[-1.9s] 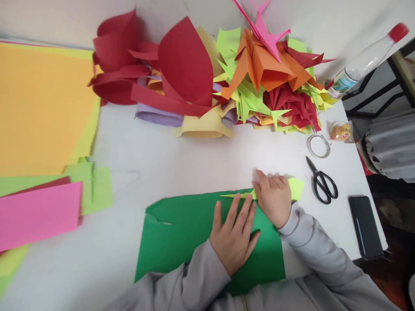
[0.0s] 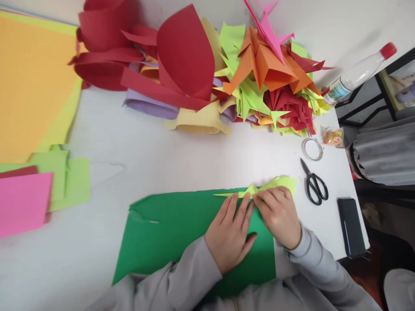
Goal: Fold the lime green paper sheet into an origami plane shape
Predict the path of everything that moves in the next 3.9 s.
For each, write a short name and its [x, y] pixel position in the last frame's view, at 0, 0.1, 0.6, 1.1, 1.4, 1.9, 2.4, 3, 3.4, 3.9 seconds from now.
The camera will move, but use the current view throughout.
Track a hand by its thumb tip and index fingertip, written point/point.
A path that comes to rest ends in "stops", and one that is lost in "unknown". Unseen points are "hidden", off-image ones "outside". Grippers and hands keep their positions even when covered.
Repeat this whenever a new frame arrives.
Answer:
folded lime green paper: [257, 189] [257, 189] [256, 191] [256, 191] [257, 191] [257, 198] [245, 206] [238, 215] stops
left hand: [259, 234]/[253, 205] [259, 234]/[253, 204] [233, 203]/[238, 202] [243, 202]/[244, 200] [248, 201]/[245, 200] [245, 201]/[245, 203] [231, 209]/[233, 212] [231, 219]/[233, 211] [227, 224]/[225, 217] [221, 223]/[219, 211]
right hand: [257, 203]/[252, 200] [256, 205]/[252, 201] [252, 200]/[253, 207] [252, 197]/[253, 202] [249, 199]/[253, 199] [251, 200]/[252, 203] [258, 205]/[249, 204] [256, 215]/[246, 215] [258, 215]/[248, 217] [261, 212]/[251, 213]

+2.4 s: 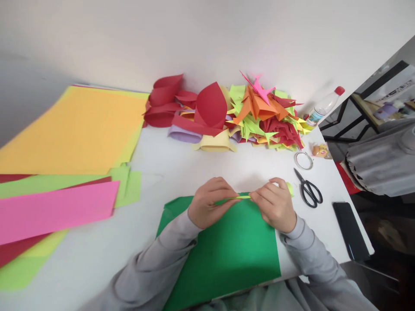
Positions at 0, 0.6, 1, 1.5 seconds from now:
left hand: [238, 198]/[239, 200] [238, 200]/[239, 195] [236, 204]/[234, 200] [232, 202]/[230, 195]

